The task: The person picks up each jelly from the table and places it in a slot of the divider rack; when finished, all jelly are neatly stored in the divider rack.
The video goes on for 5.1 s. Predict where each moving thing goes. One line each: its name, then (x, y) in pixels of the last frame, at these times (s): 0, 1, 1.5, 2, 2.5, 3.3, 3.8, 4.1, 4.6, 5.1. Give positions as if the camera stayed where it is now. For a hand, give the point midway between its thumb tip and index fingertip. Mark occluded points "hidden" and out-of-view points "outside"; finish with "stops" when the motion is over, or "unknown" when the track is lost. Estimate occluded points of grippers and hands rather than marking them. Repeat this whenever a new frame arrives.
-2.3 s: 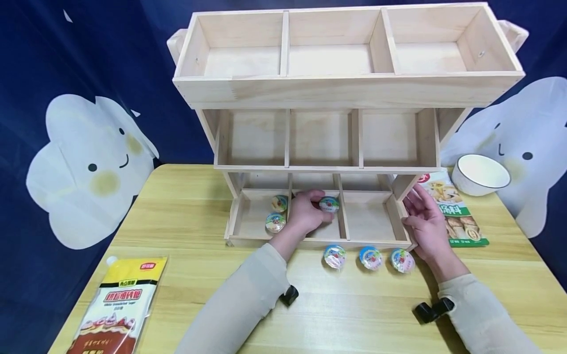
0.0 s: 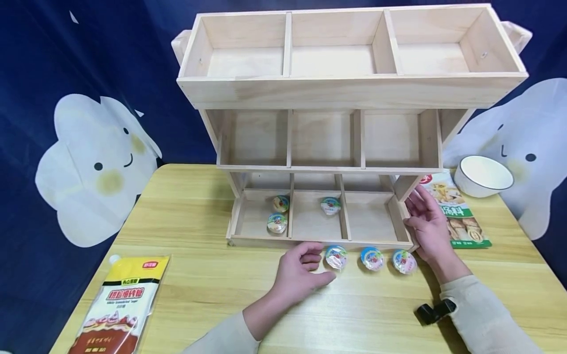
small jelly cup with colorful lid: (336, 258) (339, 259) (340, 261) (340, 261) (337, 260) (324, 227) (329, 217) (332, 218) (332, 222) (332, 224)
left hand: (329, 264) (342, 265) (344, 265) (345, 267) (341, 266) (327, 232) (332, 222) (334, 222) stops

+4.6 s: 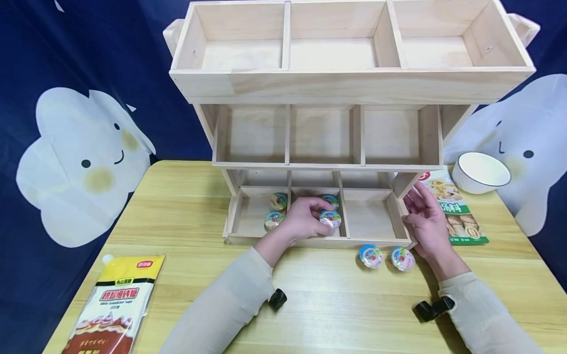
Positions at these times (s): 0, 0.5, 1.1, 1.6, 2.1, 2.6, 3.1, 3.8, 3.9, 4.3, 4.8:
left hand: (332, 223) (333, 224) (332, 226) (331, 225) (332, 225) (331, 221) (335, 221) (356, 264) (358, 265) (367, 266) (373, 265)

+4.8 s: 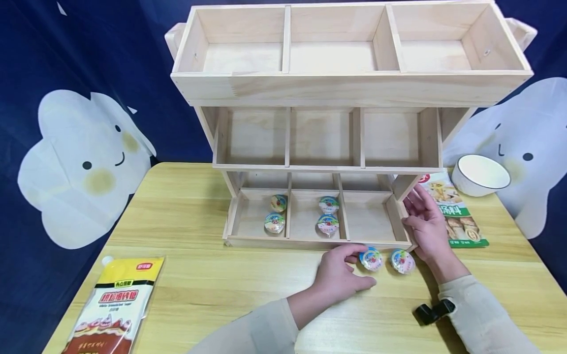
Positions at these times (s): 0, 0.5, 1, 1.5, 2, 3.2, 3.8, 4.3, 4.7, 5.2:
small jelly cup with blue-rimmed lid: (371, 259) (372, 259) (373, 263) (371, 267) (370, 264) (373, 222) (381, 208) stops
left hand: (373, 268) (377, 268) (377, 265) (375, 272) (373, 270) (377, 226) (386, 210) (386, 203) (387, 205) (388, 209)

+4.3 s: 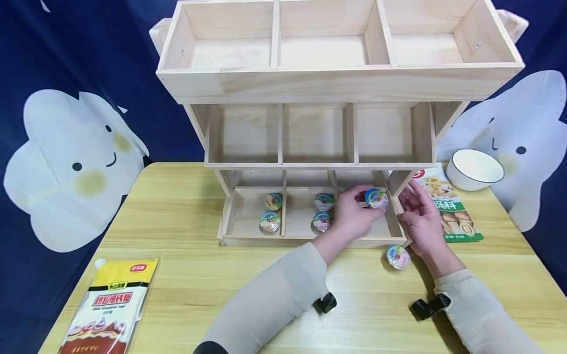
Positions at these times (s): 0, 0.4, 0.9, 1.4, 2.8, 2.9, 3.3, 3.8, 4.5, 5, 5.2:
left hand: (380, 199) (382, 201) (383, 205) (381, 206) (382, 200) (383, 200) (390, 211) (396, 253) (400, 265) stops

